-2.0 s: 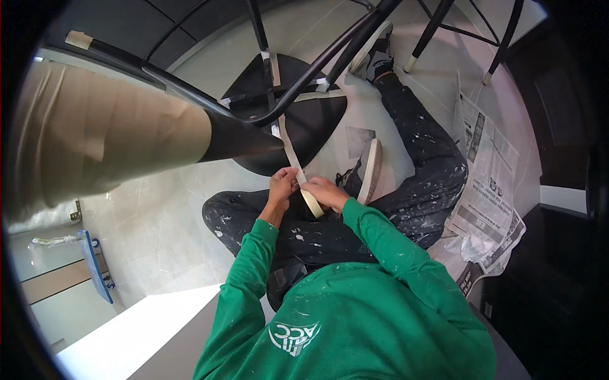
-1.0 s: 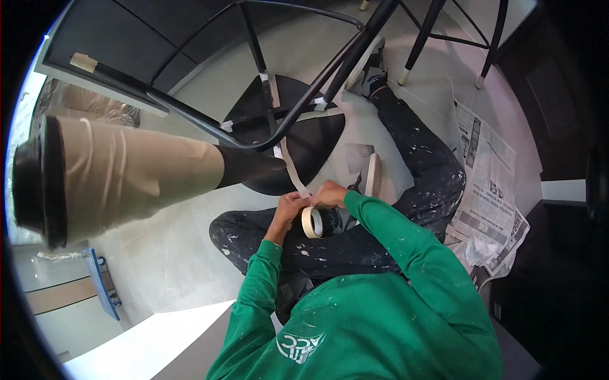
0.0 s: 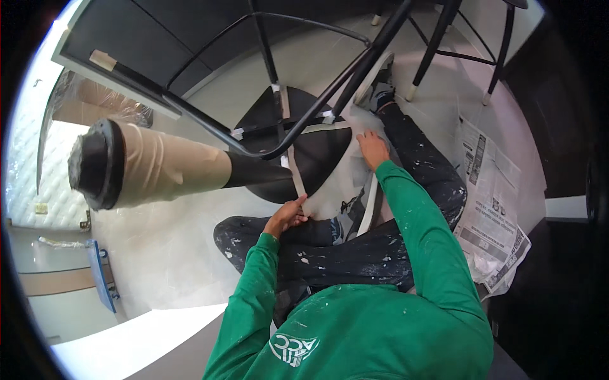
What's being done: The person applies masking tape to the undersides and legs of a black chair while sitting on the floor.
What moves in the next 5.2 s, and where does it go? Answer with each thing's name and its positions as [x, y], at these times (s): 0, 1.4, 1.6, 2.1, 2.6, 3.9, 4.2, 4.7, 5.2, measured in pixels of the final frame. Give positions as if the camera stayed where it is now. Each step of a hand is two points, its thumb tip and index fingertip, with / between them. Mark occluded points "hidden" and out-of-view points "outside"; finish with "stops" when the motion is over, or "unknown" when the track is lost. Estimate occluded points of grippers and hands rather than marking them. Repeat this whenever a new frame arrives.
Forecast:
black bar stool with taped legs and seat: [281, 125] [286, 125] [287, 121] [288, 121] [284, 123] [288, 124] [285, 125] [276, 137] [263, 142]
left hand: [305, 195]/[310, 210] [302, 128]/[298, 148] [303, 122]/[300, 140] [302, 122]/[300, 140] [296, 124]/[296, 144] [329, 148]/[318, 153] [181, 118]/[180, 120] [155, 136]/[165, 137] [185, 187]/[190, 191]
right hand: [363, 144]/[359, 137] [306, 194]/[307, 202] [311, 191]/[310, 197] [309, 194]/[309, 197] [312, 200]/[312, 199] [301, 169]/[303, 155] [298, 155]/[301, 146] [326, 141]/[329, 131] [315, 80]/[323, 66]

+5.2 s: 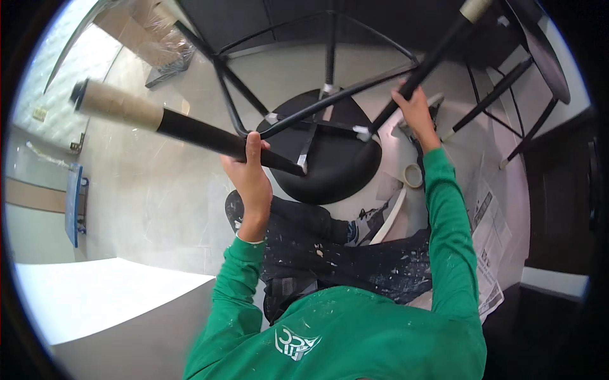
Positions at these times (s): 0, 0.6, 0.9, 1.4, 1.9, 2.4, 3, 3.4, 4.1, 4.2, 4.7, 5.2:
roll of masking tape: [413, 176] [413, 176] [413, 176] [413, 176] [413, 176] [413, 176] [413, 176] [413, 176] [413, 176] [413, 176] [415, 174] [368, 190]
gray sandpaper piece: [389, 187] [389, 187] [387, 187] [403, 156] [346, 155] [332, 159] [406, 174] [393, 177] [467, 172] [469, 181] [460, 179] [460, 179]
left hand: [251, 131]/[249, 138] [257, 177]/[250, 168] [228, 195]/[219, 193] [251, 198]/[240, 192] [248, 196]/[234, 192] [248, 195]/[235, 193] [349, 205]/[348, 176] [345, 203]/[333, 174] [346, 225]/[339, 214] [349, 224]/[343, 213] [344, 223]/[338, 213] [370, 213]/[368, 203]
right hand: [394, 91]/[402, 82] [384, 193]/[390, 172] [388, 195]/[394, 172] [408, 155]/[405, 149] [350, 145]/[340, 139] [334, 151]/[326, 147] [418, 176]/[415, 168] [401, 180]/[403, 171] [466, 183]/[472, 178] [473, 187]/[481, 184] [405, 183]/[409, 178] [380, 193]/[378, 184]

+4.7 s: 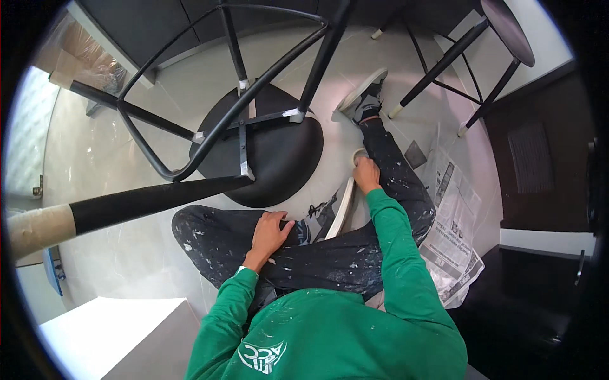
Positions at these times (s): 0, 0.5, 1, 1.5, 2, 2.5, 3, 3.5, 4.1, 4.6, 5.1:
roll of masking tape: [361, 158] [303, 191] [291, 203] [280, 206] [268, 234] [267, 238] [266, 244] [265, 238] stops
left hand: [291, 223]/[284, 214] [312, 212]/[309, 202] [302, 221]/[296, 215] [290, 211]/[288, 216] [275, 219]/[276, 230] [261, 220]/[270, 219] [263, 221]/[272, 227] [256, 215]/[266, 220] stops
right hand: [352, 168]/[356, 162] [319, 190]/[316, 180] [304, 196]/[301, 187] [290, 186]/[291, 182] [282, 112]/[286, 109] [261, 118]/[266, 116] [259, 121]/[262, 119] [255, 132]/[257, 129] stops

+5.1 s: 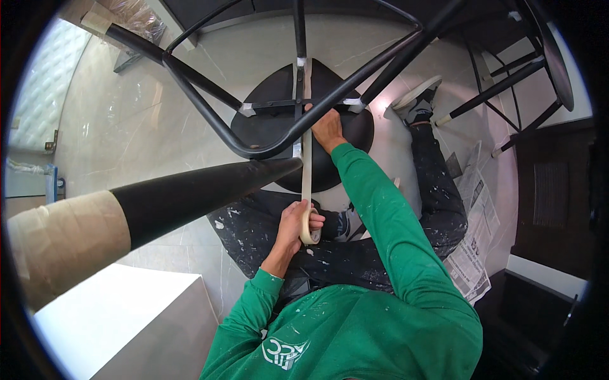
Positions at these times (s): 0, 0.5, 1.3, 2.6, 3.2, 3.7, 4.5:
right hand: [311, 112]/[311, 112] [311, 111]/[312, 109] [311, 119]/[311, 119] [323, 149]/[313, 145] [312, 150]/[315, 144] [308, 150]/[313, 146] [308, 152]/[310, 149]

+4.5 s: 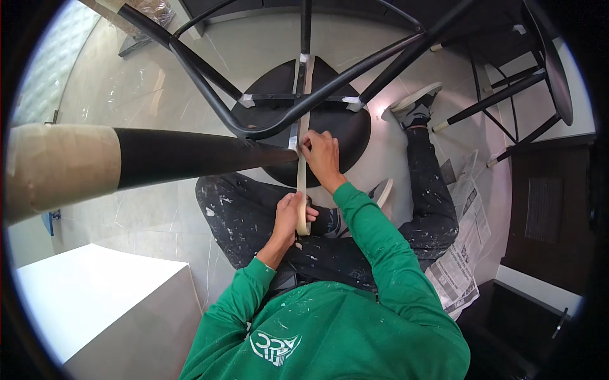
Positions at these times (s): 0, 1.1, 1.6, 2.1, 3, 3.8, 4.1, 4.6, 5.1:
roll of masking tape: [304, 216] [299, 217] [297, 214] [296, 214] [303, 217] [292, 209] [281, 205] [279, 204] [289, 207]
left hand: [299, 191]/[307, 199] [295, 193]/[303, 198] [295, 192]/[302, 196] [294, 192]/[301, 196] [300, 194]/[306, 198] [293, 188]/[300, 194] [280, 175]/[271, 170] [283, 158]/[273, 145] [292, 179]/[294, 177]
right hand: [303, 147]/[306, 144] [304, 161]/[300, 150] [307, 171]/[302, 153] [301, 173]/[302, 142] [307, 127]/[305, 116] [291, 186]/[289, 188] [291, 188]/[290, 188] [288, 189]/[286, 192] [294, 186]/[300, 186]

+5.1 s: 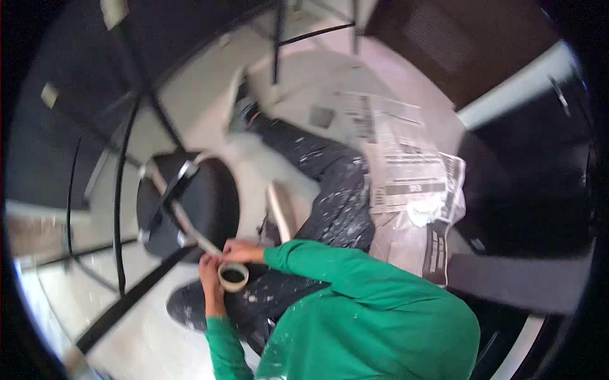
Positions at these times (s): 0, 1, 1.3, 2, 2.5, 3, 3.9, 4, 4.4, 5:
roll of masking tape: [233, 275] [235, 274] [242, 275] [244, 274] [247, 257] [260, 248] [260, 241] stops
left hand: [213, 259]/[213, 255] [217, 258]/[218, 257] [223, 260]/[221, 256] [177, 247]/[181, 250] [165, 241]/[175, 249] [163, 242]/[174, 251] [149, 247]/[163, 254] [149, 247]/[163, 255] [146, 253]/[161, 260] [144, 257]/[159, 264]
right hand: [219, 260]/[225, 254] [230, 272]/[237, 270] [226, 263]/[232, 267] [231, 270]/[236, 272] [240, 265]/[241, 255] [255, 257]/[255, 246] [258, 251]/[253, 232] [258, 251]/[253, 231] [259, 248]/[253, 227] [259, 249]/[249, 224]

